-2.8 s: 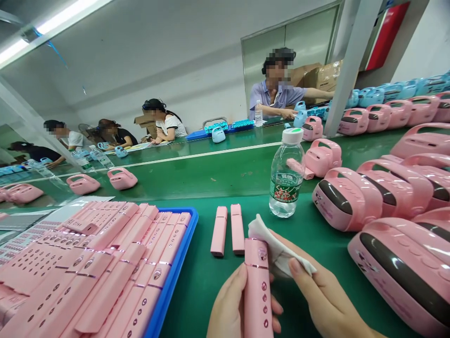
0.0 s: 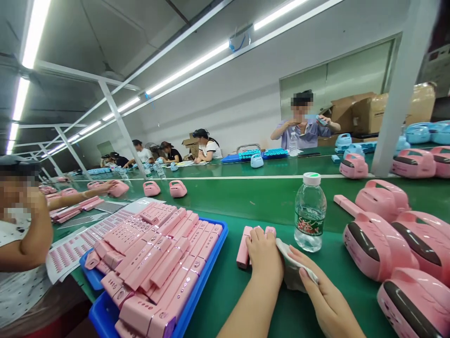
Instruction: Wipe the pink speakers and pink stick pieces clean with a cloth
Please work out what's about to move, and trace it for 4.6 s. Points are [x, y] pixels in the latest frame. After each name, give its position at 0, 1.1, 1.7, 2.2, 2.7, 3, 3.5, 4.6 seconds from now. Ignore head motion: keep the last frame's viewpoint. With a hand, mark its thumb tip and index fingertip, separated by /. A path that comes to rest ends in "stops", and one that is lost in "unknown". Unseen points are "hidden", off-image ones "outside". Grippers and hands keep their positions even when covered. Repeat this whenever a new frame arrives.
white cloth: [292, 266] [292, 278] [283, 281] [290, 270] [251, 325] [293, 271] [269, 282] [301, 280]
pink stick piece: [269, 240] [256, 246] stops
pink stick piece: hidden [159, 311] [270, 325] [256, 323] [260, 318] [262, 316] [261, 324] [277, 248]
left hand: [270, 239]/[272, 237] [155, 326]/[174, 292] [240, 272]/[278, 286] [242, 275]/[266, 312] unknown
right hand: [298, 269]/[287, 250] [300, 265]/[289, 257] [284, 295]/[270, 276] [294, 283]/[283, 259] [273, 320]/[261, 282] [293, 276]/[283, 251] [279, 308]/[262, 283] [300, 261]/[289, 250]

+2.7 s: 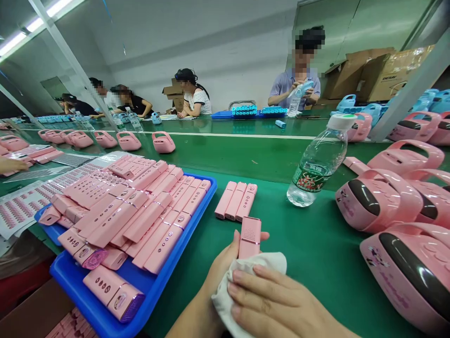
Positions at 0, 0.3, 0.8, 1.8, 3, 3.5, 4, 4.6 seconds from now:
white cloth: [243, 282] [292, 226] [264, 237] [293, 232] hidden [283, 238] [298, 219] [273, 220]
pink stick piece: [247, 267] [249, 264] [247, 271] [271, 203] [260, 198] stops
pink stick piece: hidden hidden hidden hidden [121, 216] [143, 212] [272, 226] [280, 215]
right hand: [269, 276]/[256, 238] [294, 232]/[282, 206] [274, 262]/[256, 239] [297, 215]/[282, 205] unknown

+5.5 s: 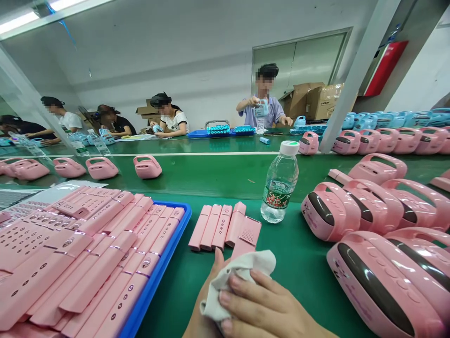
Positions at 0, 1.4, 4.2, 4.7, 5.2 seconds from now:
white cloth: [236, 277] [255, 273] hidden hidden [283, 235]
pink stick piece: hidden [238, 261] hidden hidden [249, 229]
right hand: outside/[223, 314] [256, 294]/[247, 253] unknown

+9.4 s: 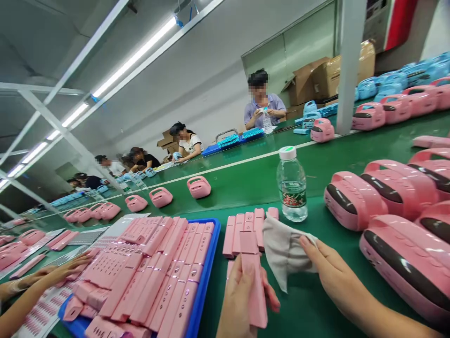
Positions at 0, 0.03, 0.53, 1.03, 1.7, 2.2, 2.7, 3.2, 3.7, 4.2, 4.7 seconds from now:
white cloth: [285, 249] [286, 246] [260, 273] [270, 245] [266, 253] [275, 248] [300, 256] [305, 261] [309, 260] [301, 251] [298, 252]
pink stick piece: [253, 279] [260, 278] [269, 302] [277, 299] [272, 301] [278, 295] [263, 294] [277, 257] [279, 243] [282, 288] [273, 266]
left hand: [248, 260]/[258, 266] [254, 259]/[266, 266] [240, 265]/[274, 266] [260, 275]/[289, 305] [269, 277]/[281, 285] [276, 275]/[279, 273] [272, 294]/[269, 290] [289, 245]/[293, 267] [291, 238]/[295, 256] [291, 273]/[303, 298] [260, 246]/[272, 265]
right hand: [297, 238]/[278, 234] [299, 236]/[279, 228] [280, 325]/[253, 294] [288, 268]/[270, 246] [286, 288]/[264, 263] [290, 290]/[267, 260] [301, 234]/[282, 225] [298, 237]/[282, 231] [300, 234]/[285, 227] [301, 232]/[284, 227] [298, 233]/[281, 230]

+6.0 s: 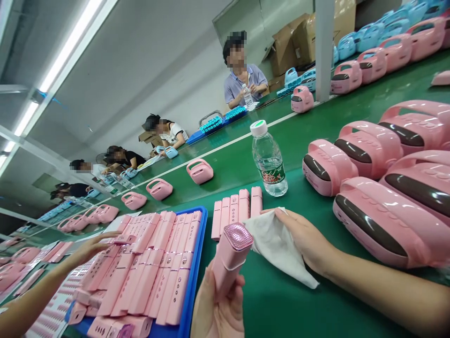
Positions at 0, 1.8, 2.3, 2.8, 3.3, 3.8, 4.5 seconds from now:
white cloth: [276, 244] [271, 217] [274, 235] [272, 244] [264, 236] [257, 225] [242, 82]
pink stick piece: [229, 258] hidden [243, 296] [237, 270] [237, 245] stops
pink speaker with handle: [200, 172] [200, 172] [200, 172] [200, 172] [211, 165] [209, 171] hidden
right hand: [273, 207]/[270, 220] [273, 202]/[260, 204] [274, 207]/[261, 206] [270, 220]/[255, 226] [267, 215]/[260, 231] [258, 218]/[264, 232] [247, 82]/[241, 75]

